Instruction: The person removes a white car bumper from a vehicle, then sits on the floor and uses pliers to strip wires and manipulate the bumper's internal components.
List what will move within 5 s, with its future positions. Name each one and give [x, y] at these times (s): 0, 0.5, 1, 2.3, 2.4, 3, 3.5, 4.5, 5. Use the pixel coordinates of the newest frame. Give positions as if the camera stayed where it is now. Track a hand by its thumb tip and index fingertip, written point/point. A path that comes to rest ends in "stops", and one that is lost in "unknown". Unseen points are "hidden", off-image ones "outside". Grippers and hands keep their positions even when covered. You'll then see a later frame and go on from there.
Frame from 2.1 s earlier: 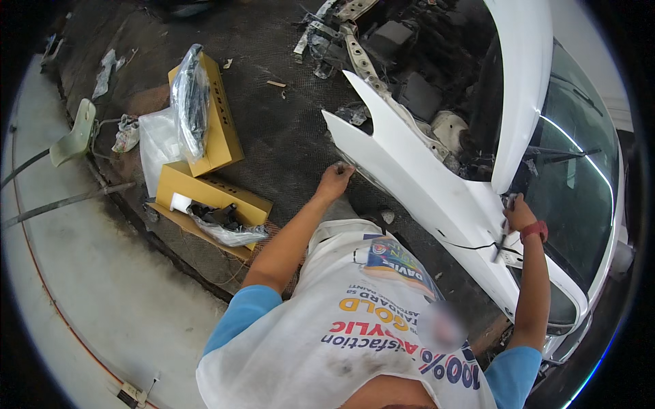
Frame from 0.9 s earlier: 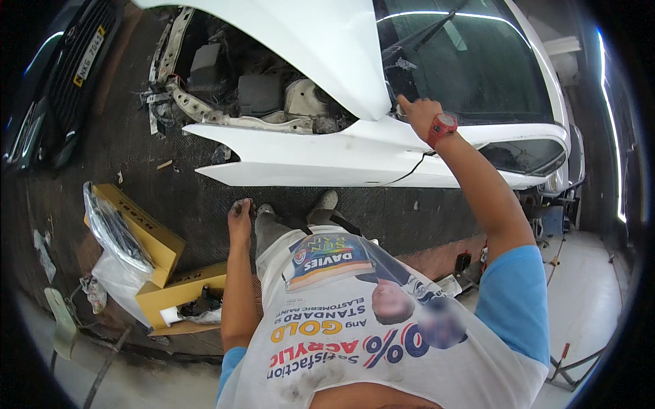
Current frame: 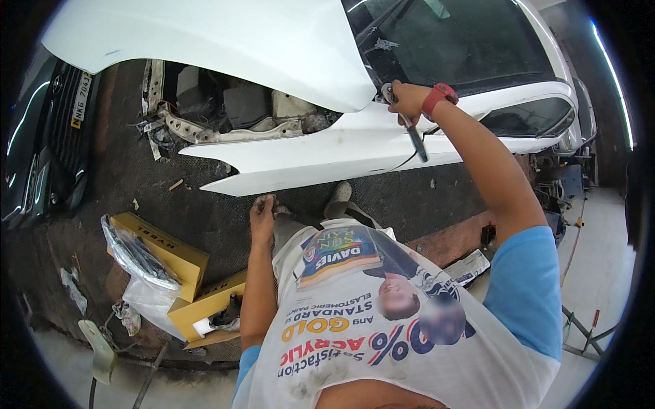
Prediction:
ratchet wrench with socket: [406, 123] [394, 93] [393, 94] [410, 122] [399, 95] [401, 93] [387, 94] [457, 181] [453, 179]
left hand: [270, 195]/[274, 196] [262, 195]/[267, 198] [261, 195]/[267, 198] [212, 179]/[219, 186] [214, 180]/[215, 191] [311, 180]/[313, 179] [372, 92]/[372, 85] [351, 95]/[344, 90] [355, 95]/[344, 88]
right hand: [398, 100]/[392, 91] [405, 91]/[396, 80] [404, 93]/[396, 82] [403, 105]/[398, 93] [405, 100]/[398, 87] [404, 86]/[388, 76] [394, 94]/[384, 84] [455, 184]/[450, 173] [452, 181]/[447, 171]

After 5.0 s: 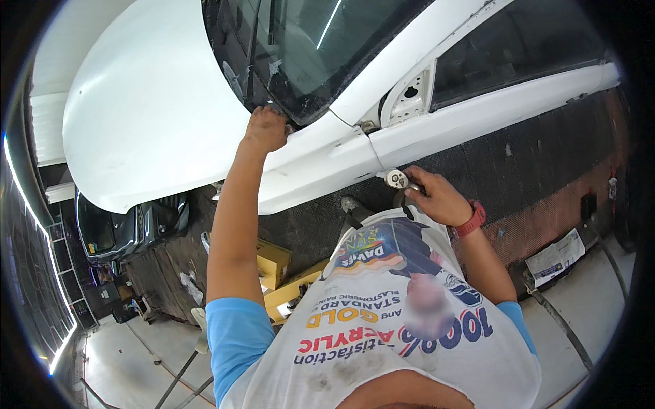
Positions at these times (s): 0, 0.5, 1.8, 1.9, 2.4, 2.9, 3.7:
ratchet wrench with socket: [416, 187] [422, 181] [433, 179] [431, 180] [428, 179] [429, 173] [422, 169]
left hand: [284, 128]/[279, 123] [283, 129]/[278, 123] [287, 130]/[285, 126] [286, 129]/[283, 125] [289, 131]/[285, 129] [293, 126]/[293, 122] [302, 123]/[300, 116]
right hand: [409, 193]/[405, 177] [416, 185]/[415, 170] [425, 187]/[422, 175] [424, 187]/[421, 176] [419, 187]/[417, 173] [420, 182]/[420, 175] [414, 181]/[412, 170]

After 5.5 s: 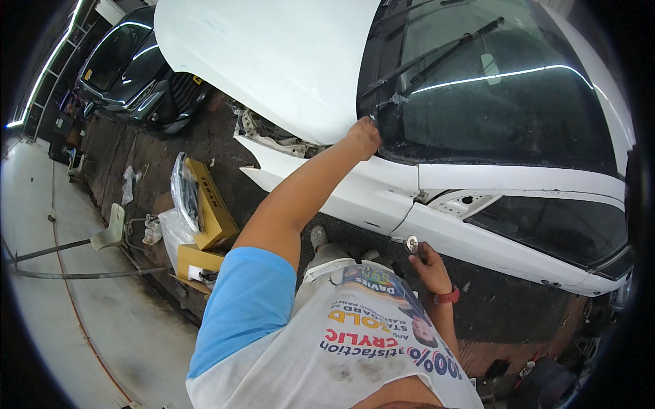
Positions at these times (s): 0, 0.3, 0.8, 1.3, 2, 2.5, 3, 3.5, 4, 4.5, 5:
white car fender panel: [350, 192] [350, 192] [350, 192] [350, 192] [350, 192] [350, 192] [350, 192] [350, 192] [350, 192] [306, 177] [324, 189]
ratchet wrench with socket: [420, 256] [419, 255] [418, 252] [416, 254] [390, 180] [409, 174] [445, 239] [417, 197] [394, 264] [387, 238] [381, 266]
left hand: [367, 146]/[366, 143] [368, 145]/[368, 143] [366, 147]/[366, 145] [367, 147]/[364, 144] [368, 149]/[365, 145] [401, 166]/[404, 152] [349, 191]/[358, 188] [325, 111]/[327, 109] [355, 109]/[360, 104] [313, 157]/[313, 146] [333, 175]/[328, 174]
right hand: [410, 257]/[411, 248] [410, 259]/[412, 248] [409, 255]/[411, 245] [407, 256]/[409, 248] [373, 180]/[388, 175] [390, 174]/[399, 174] [426, 193]/[434, 185] [402, 191]/[415, 177] [386, 246]/[395, 240] [377, 225]/[384, 230] [377, 248]/[380, 258]

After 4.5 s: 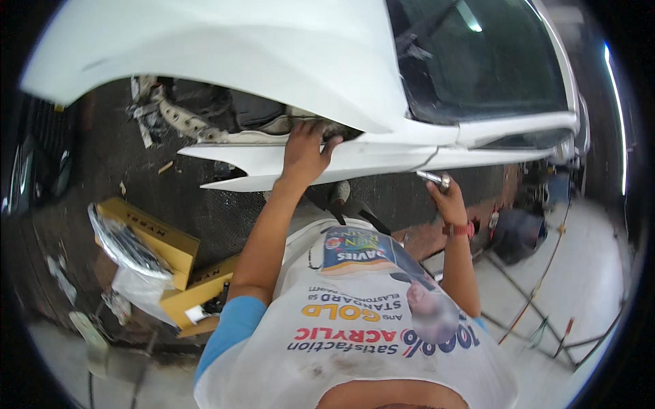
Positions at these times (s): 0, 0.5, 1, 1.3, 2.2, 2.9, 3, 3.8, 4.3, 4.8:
white car fender panel: [330, 162] [336, 161] [324, 197] [316, 219] [307, 219] [292, 215] [290, 215] [291, 234] [294, 239] [300, 239]
ratchet wrench with socket: [442, 191] [430, 210] [435, 228] [428, 235] [431, 245] [399, 250] [413, 241] [334, 126] [318, 113] [324, 117]
left hand: [336, 136]/[323, 120] [356, 146]/[341, 144] [338, 201]/[331, 195] [334, 217]/[326, 214] [329, 224]/[321, 218] [312, 230]/[305, 222] [310, 231]/[306, 221] [320, 245]/[319, 232] [330, 247]/[321, 240] [334, 250]/[328, 244]
right hand: [428, 182]/[431, 184] [420, 197]/[421, 204] [428, 216]/[427, 225] [422, 224]/[420, 230] [422, 225]/[418, 221] [387, 241]/[394, 220] [402, 227]/[411, 204] [333, 125]/[330, 111] [322, 120]/[316, 104] [305, 144]/[304, 128]

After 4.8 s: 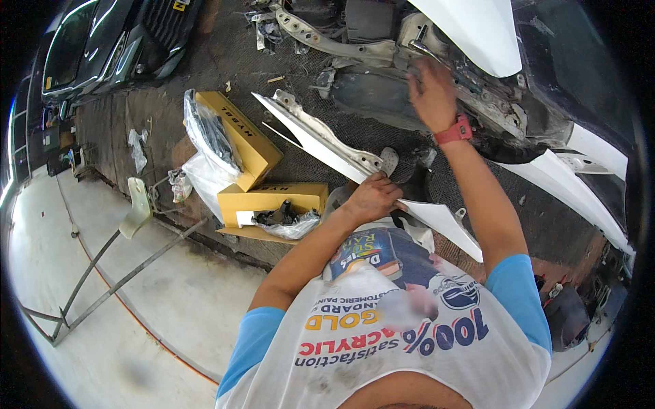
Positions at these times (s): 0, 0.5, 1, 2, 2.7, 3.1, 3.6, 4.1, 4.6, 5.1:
white car fender panel: [374, 187] [341, 165] [310, 142] [317, 151] [320, 166] [309, 175] [255, 179] [163, 151] [102, 80] [108, 16]
left hand: [398, 209]/[394, 198] [383, 197]/[390, 184] [300, 134]/[298, 125] [295, 93]/[299, 101] [264, 120]/[268, 118] [235, 146]/[224, 137] [259, 210]/[255, 206] [236, 190]/[235, 186] [184, 159]/[188, 157] [165, 130]/[170, 130]
right hand: [408, 78]/[411, 62] [324, 164]/[329, 141] [313, 152]/[324, 134] [309, 166]/[320, 152] [315, 185]/[323, 173] [298, 180]/[309, 168] [244, 177]/[252, 159] [141, 143]/[146, 122] [54, 54]/[70, 27] unknown

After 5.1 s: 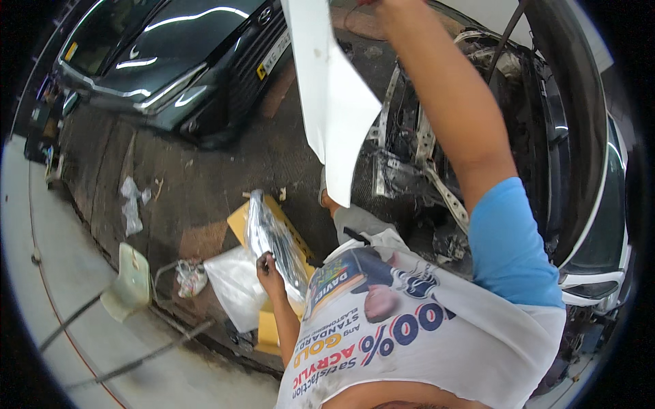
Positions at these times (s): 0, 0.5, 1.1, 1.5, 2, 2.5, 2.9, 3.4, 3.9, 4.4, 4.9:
white car fender panel: [325, 66] outside outside outside outside outside outside [436, 0] [413, 15] [413, 18] outside
left hand: [266, 258]/[268, 257] [244, 171]/[243, 172] [257, 63]/[255, 66] [298, 2]/[297, 5] [303, 19]/[298, 24] outside outside outside outside outside outside
right hand: outside outside outside outside outside outside outside outside [402, 12]/[402, 12] [396, 18]/[400, 21] outside

